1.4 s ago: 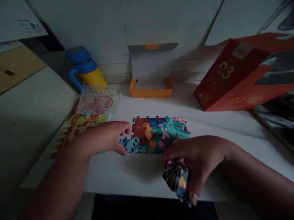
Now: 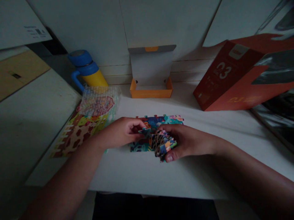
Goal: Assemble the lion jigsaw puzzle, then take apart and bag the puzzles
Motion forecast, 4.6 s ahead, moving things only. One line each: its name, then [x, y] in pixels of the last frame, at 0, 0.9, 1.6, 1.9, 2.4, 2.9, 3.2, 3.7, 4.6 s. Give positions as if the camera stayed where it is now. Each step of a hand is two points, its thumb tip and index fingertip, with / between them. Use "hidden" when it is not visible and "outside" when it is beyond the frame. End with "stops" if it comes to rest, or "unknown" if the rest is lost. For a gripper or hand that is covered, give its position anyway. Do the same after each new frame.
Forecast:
stack of jigsaw pieces: [164, 144] [187, 100] [188, 98] [189, 98] [188, 99] [172, 111] [170, 115] [168, 119] [177, 109]
partly assembled animal jigsaw puzzle: [154, 130] [154, 130] [154, 130] [162, 127] [163, 124] [169, 135] stops
left hand: [144, 138]/[145, 133] [187, 149]/[184, 140] [202, 147]/[198, 134] [202, 150]/[198, 138] [205, 150]/[201, 140] [162, 128]/[162, 126] [162, 127]/[158, 125] [162, 128]/[159, 122] [157, 136]/[156, 122]
right hand: [169, 166]/[158, 143] [179, 103]/[182, 102] [180, 101]/[185, 101] [181, 100]/[185, 100] [181, 101]/[183, 101] [165, 119]/[169, 110] [164, 120]/[167, 111] [163, 131]/[163, 112] [167, 117]/[174, 104]

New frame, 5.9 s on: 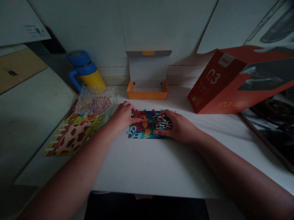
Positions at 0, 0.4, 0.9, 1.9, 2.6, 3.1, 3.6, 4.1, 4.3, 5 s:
stack of jigsaw pieces: [163, 123] [163, 124] [162, 124] [161, 124] [162, 123] [165, 117] [164, 116] [163, 118] stops
dark red jigsaw piece: [136, 114] [135, 113] [136, 107] hidden [138, 113] [148, 119] [150, 123] hidden hidden hidden
left hand: [141, 119]/[135, 112] [142, 121]/[135, 111] [140, 110]/[139, 105] [146, 114]/[149, 111] [144, 113]/[142, 111] [151, 123]/[151, 120] [155, 126]/[155, 125] [155, 125]/[155, 119] [150, 118]/[154, 115] [153, 122]/[149, 112]
right hand: [157, 133]/[158, 116] [156, 134]/[158, 118] [156, 134]/[158, 118] [155, 135]/[157, 118] [155, 133]/[158, 117] [158, 124]/[164, 114] [158, 124]/[164, 113] [158, 126]/[162, 113] [159, 124]/[163, 113] [161, 130]/[162, 117]

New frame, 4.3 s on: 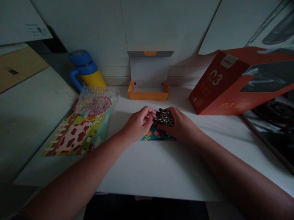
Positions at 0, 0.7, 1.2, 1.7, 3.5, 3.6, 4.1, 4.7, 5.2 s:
stack of jigsaw pieces: [164, 117] [165, 120] [165, 120] [165, 122] [175, 108] [173, 110] [166, 120] [163, 127] [158, 124]
partly assembled animal jigsaw puzzle: [155, 133] [155, 133] [155, 133] [155, 133] [154, 126] [154, 126] [149, 128] [146, 129] [146, 126]
left hand: [151, 119]/[155, 116] [154, 123]/[150, 112] [153, 116]/[153, 113] [154, 116]/[162, 114] [150, 124]/[146, 116] [150, 122]/[145, 115] [148, 116]/[142, 114] [143, 103]/[136, 107] [147, 101]/[143, 105]
right hand: [160, 125]/[164, 113] [162, 130]/[163, 118] [161, 132]/[163, 117] [159, 134]/[159, 118] [167, 114]/[169, 107] [165, 116]/[168, 109] [160, 130]/[161, 117] [158, 144]/[156, 124] [151, 137]/[156, 117]

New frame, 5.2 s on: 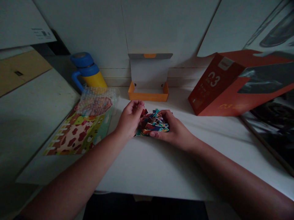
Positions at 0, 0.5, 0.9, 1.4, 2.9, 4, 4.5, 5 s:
stack of jigsaw pieces: [157, 124] [157, 127] [161, 122] [168, 112] [163, 118] [162, 120] stops
left hand: [146, 102]/[143, 106] [147, 104]/[145, 105] [147, 106]/[147, 105] [156, 121]/[152, 116] [145, 131]/[143, 118] [144, 137]/[142, 126] [149, 139]/[147, 127] [149, 140]/[148, 127]
right hand: [150, 136]/[155, 118] [149, 140]/[155, 126] [153, 135]/[159, 118] [160, 117]/[168, 110] [156, 125]/[162, 112] [155, 127]/[161, 113] [155, 128]/[160, 114] [154, 129]/[159, 114]

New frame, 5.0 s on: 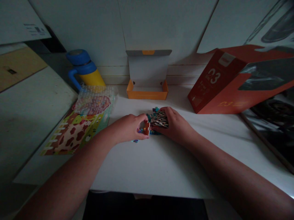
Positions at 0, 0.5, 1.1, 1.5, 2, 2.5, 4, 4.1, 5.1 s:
stack of jigsaw pieces: [159, 120] [160, 119] [167, 113] [173, 109] [172, 111] [166, 123] [169, 114] [169, 113] [163, 118]
partly assembled animal jigsaw puzzle: [149, 125] [150, 125] [157, 124] [160, 124] [155, 131] stops
left hand: [148, 139]/[147, 125] [149, 135]/[146, 123] [151, 128]/[146, 117] [150, 126]/[146, 114] [149, 124]/[146, 112] [151, 127]/[147, 112] [144, 107]/[143, 113] [147, 111]/[144, 117] [155, 123]/[150, 125]
right hand: [153, 128]/[158, 113] [154, 126]/[159, 112] [156, 121]/[163, 110] [162, 114]/[170, 103] [171, 110]/[165, 108] [175, 116]/[159, 116] [161, 119]/[162, 111] [162, 115]/[165, 109] [156, 122]/[162, 111]

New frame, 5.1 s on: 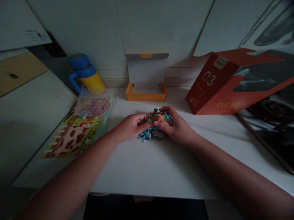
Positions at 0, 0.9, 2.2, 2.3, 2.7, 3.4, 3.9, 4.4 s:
teal and pink jigsaw piece: hidden hidden [142, 121] [140, 121] [138, 120] [137, 122] [138, 123] [146, 127]
left hand: [154, 125]/[149, 127] [149, 120]/[148, 112] [145, 128]/[141, 120] [143, 128]/[139, 120] [139, 125]/[137, 118] [137, 127]/[135, 120] [138, 128]/[137, 119] [144, 126]/[142, 121]

